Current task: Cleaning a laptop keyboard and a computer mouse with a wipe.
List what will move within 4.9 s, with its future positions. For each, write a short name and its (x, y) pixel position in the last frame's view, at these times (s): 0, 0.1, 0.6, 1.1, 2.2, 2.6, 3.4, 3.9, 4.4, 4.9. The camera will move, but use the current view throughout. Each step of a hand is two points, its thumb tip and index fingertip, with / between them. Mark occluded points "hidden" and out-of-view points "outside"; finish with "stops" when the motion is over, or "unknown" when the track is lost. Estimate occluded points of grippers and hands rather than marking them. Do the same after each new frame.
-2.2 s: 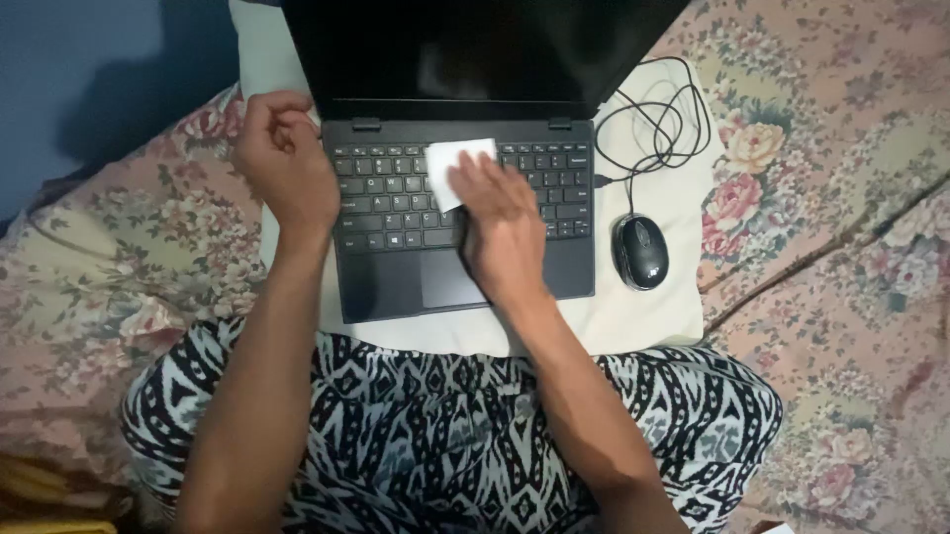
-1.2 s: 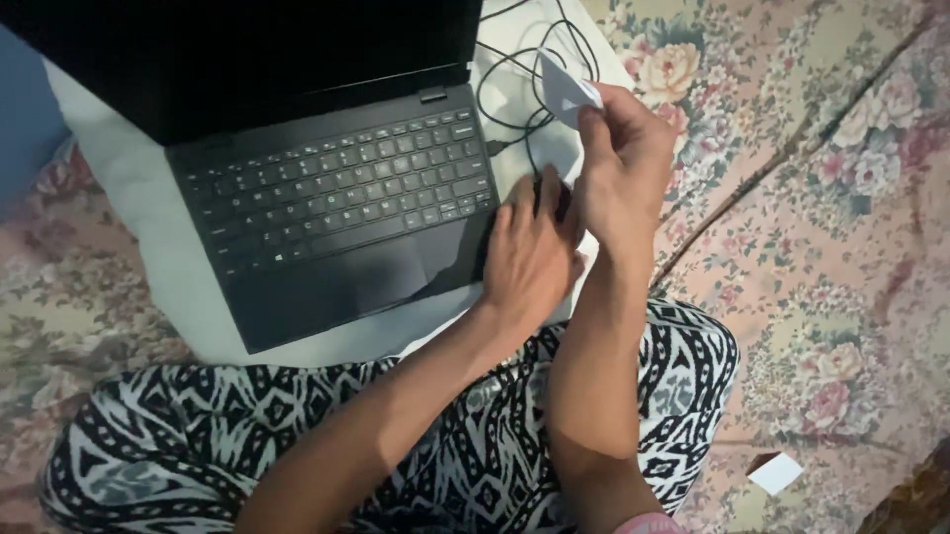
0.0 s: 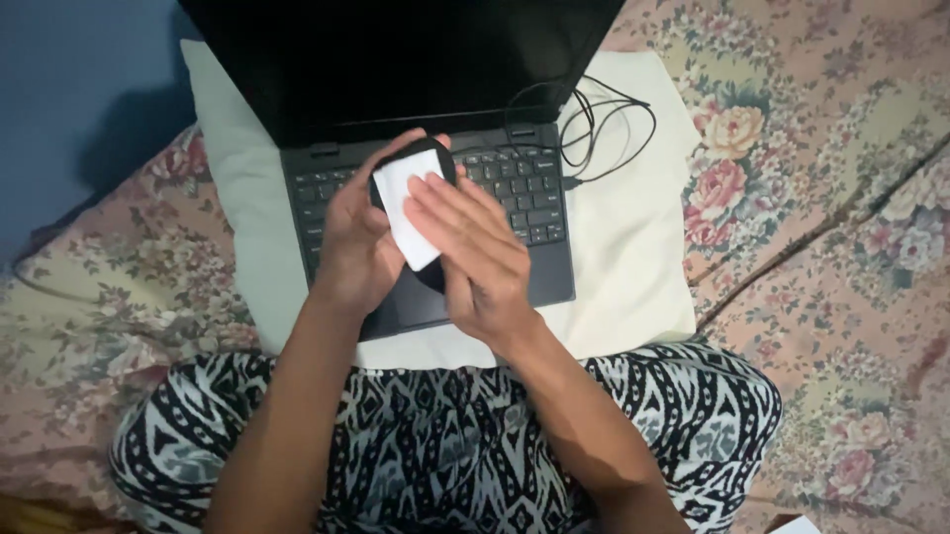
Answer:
folded white wipe: (414, 206) (433, 187) (444, 225) (453, 219) (461, 220) (479, 203) (485, 237) (503, 207) (496, 227) (499, 220)
black wired computer mouse: (414, 193) (410, 195) (425, 200) (437, 208) (445, 201) (455, 210) (455, 206) (476, 227) (477, 246) (481, 247)
left hand: (376, 217)/(416, 136) (381, 228)/(425, 142) (435, 266)/(434, 144) (464, 276)/(447, 151) (464, 270)/(442, 142) (482, 278)/(448, 144) (434, 274)/(463, 141) (475, 297)/(488, 164) (473, 314)/(490, 171) (479, 321)/(484, 162)
right hand: (446, 232)/(411, 202) (469, 219)/(435, 185) (475, 235)/(441, 214) (479, 227)/(449, 222) (478, 232)/(446, 219) (505, 217)/(475, 185) (506, 260)/(478, 236) (526, 221)/(507, 190) (507, 231)/(492, 209) (515, 231)/(494, 217)

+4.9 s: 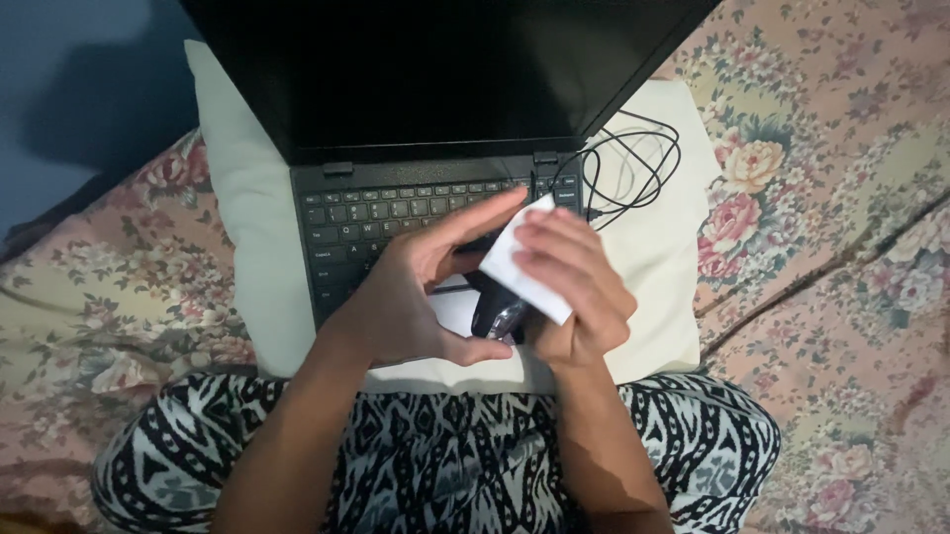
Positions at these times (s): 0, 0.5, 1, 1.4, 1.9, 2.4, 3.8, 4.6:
folded white wipe: (530, 260) (528, 255) (530, 254) (521, 255) (543, 236) (566, 224) (551, 220) (540, 232)
black wired computer mouse: (508, 285) (503, 281) (503, 282) (479, 255) (497, 263) (500, 247) (500, 221) (510, 198)
left hand: (504, 363)/(514, 193) (502, 357)/(511, 189) (503, 361)/(511, 194) (483, 337)/(492, 185) (489, 341)/(508, 191) (471, 286)/(503, 200) (516, 259)/(503, 195) (518, 263)/(481, 149)
right hand: (548, 275)/(523, 253) (529, 272)/(518, 250) (530, 268)/(519, 251) (542, 273)/(520, 231) (558, 260)/(540, 212) (581, 234)/(565, 198) (550, 244)/(555, 206) (538, 257)/(532, 217)

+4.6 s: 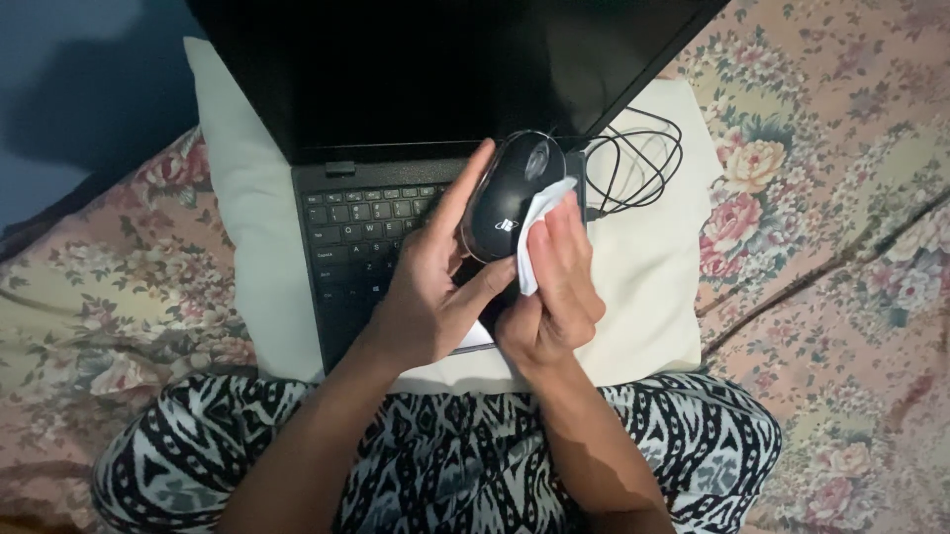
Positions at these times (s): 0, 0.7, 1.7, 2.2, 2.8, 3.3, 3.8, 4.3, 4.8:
folded white wipe: (542, 231) (562, 218) (531, 239) (534, 234) (539, 214) (528, 231) (500, 245) (517, 234) (544, 206)
black wired computer mouse: (512, 197) (522, 233) (507, 244) (511, 249) (513, 241) (497, 238) (503, 223) (505, 221) (495, 209)
left hand: (520, 262)/(483, 147) (532, 293)/(514, 178) (526, 284)/(501, 183) (533, 291)/(510, 196) (535, 287)/(512, 188) (518, 280)/(504, 183) (504, 265)/(498, 176) (511, 267)/(499, 189) (514, 265)/(484, 167)
right hand: (540, 257)/(535, 216) (574, 249)/(562, 197) (563, 267)/(534, 225) (559, 252)/(533, 220) (568, 239)/(547, 199) (550, 258)/(519, 226) (518, 268)/(477, 244) (531, 261)/(499, 225) (557, 249)/(549, 197)

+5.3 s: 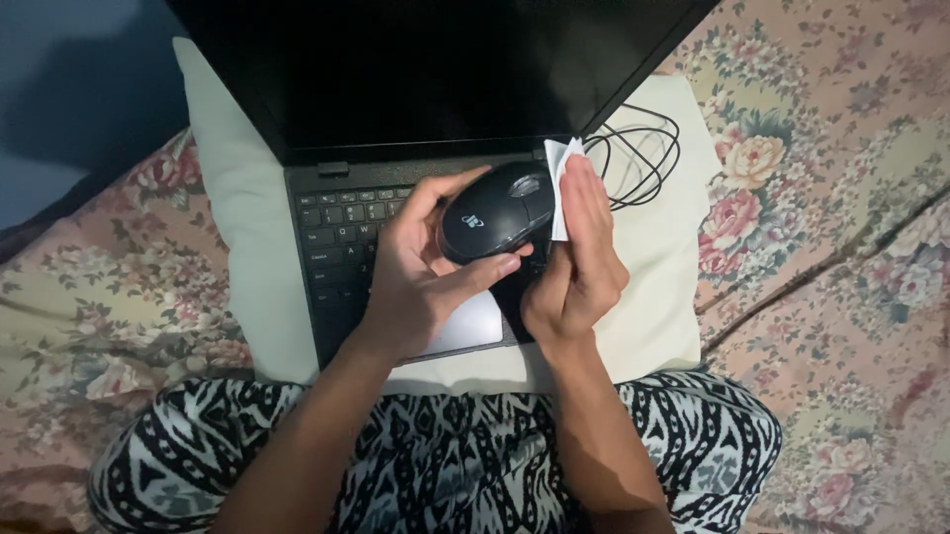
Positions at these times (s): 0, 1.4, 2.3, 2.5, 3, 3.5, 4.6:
folded white wipe: (563, 187) (560, 196) (525, 232) (566, 194) (555, 197) (535, 219) (503, 239)
left hand: (510, 263)/(494, 176) (496, 270)/(491, 187) (493, 262)/(475, 183) (505, 276)/(490, 187) (510, 278)/(492, 186) (512, 274)/(479, 172) (507, 267)/(473, 164)
right hand: (570, 224)/(570, 173) (564, 233)/(571, 186) (519, 260)/(507, 226) (568, 236)/(576, 184) (564, 244)/(563, 188) (548, 261)/(528, 215) (518, 268)/(485, 237)

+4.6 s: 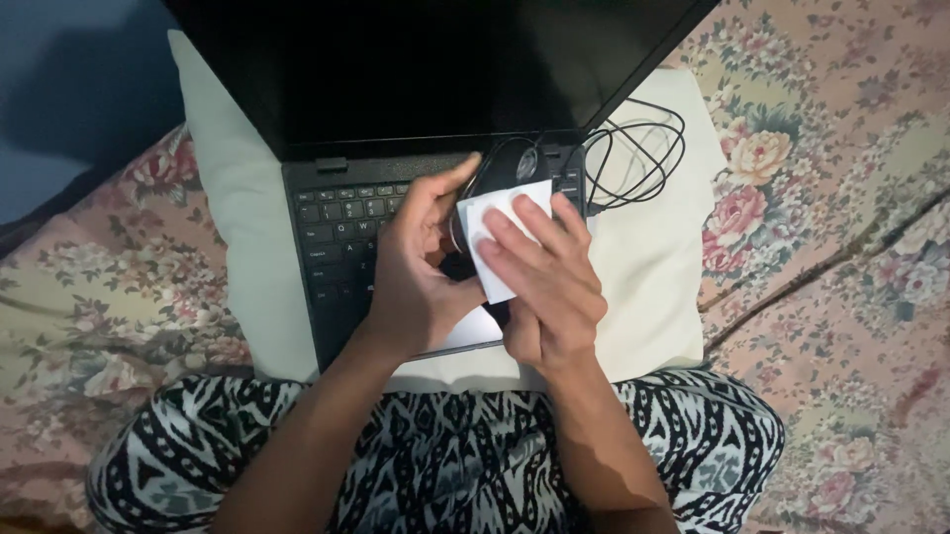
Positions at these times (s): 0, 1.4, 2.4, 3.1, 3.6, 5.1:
folded white wipe: (508, 239) (549, 193) (538, 212) (543, 223) (548, 208) (528, 235)
black wired computer mouse: (499, 197) (500, 196) (490, 197) (508, 215) (506, 222) (494, 213)
left hand: (511, 266)/(477, 161) (506, 249)/(482, 163) (479, 230)/(475, 175) (496, 245)/(510, 257) (481, 240)/(506, 269) (523, 268)/(485, 160)
right hand: (523, 268)/(489, 236) (557, 231)/(557, 177) (532, 245)/(527, 202) (532, 257)/(544, 218) (542, 247)/(547, 199) (540, 247)/(529, 207)

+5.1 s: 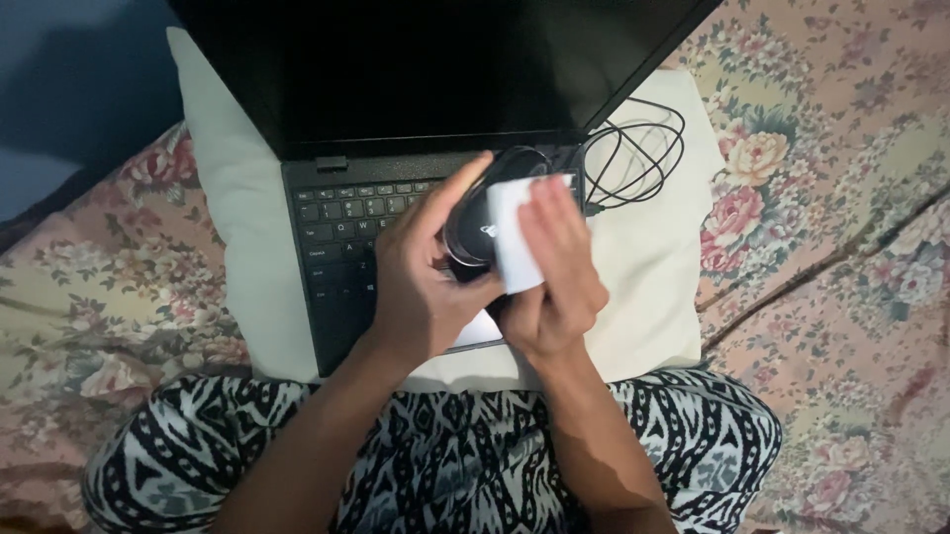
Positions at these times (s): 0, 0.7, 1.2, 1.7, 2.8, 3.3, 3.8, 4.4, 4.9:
folded white wipe: (527, 231) (520, 232) (503, 266) (500, 257) (543, 215) (540, 202) (495, 243) (494, 247) (505, 238)
black wired computer mouse: (493, 209) (492, 222) (491, 235) (494, 239) (503, 234) (501, 232) (486, 231) (486, 233) (481, 238)
left hand: (522, 264)/(484, 155) (521, 270)/(482, 166) (515, 272)/(499, 181) (520, 285)/(504, 182) (515, 272)/(502, 178) (516, 272)/(502, 181) (509, 279)/(492, 181) (504, 272)/(494, 179) (515, 286)/(500, 185)
right hand: (539, 243)/(528, 203) (545, 249)/(514, 214) (526, 289)/(480, 263) (527, 285)/(486, 250) (565, 242)/(543, 193) (567, 239)/(545, 183) (517, 269)/(476, 236) (517, 274)/(471, 240) (530, 266)/(491, 224)

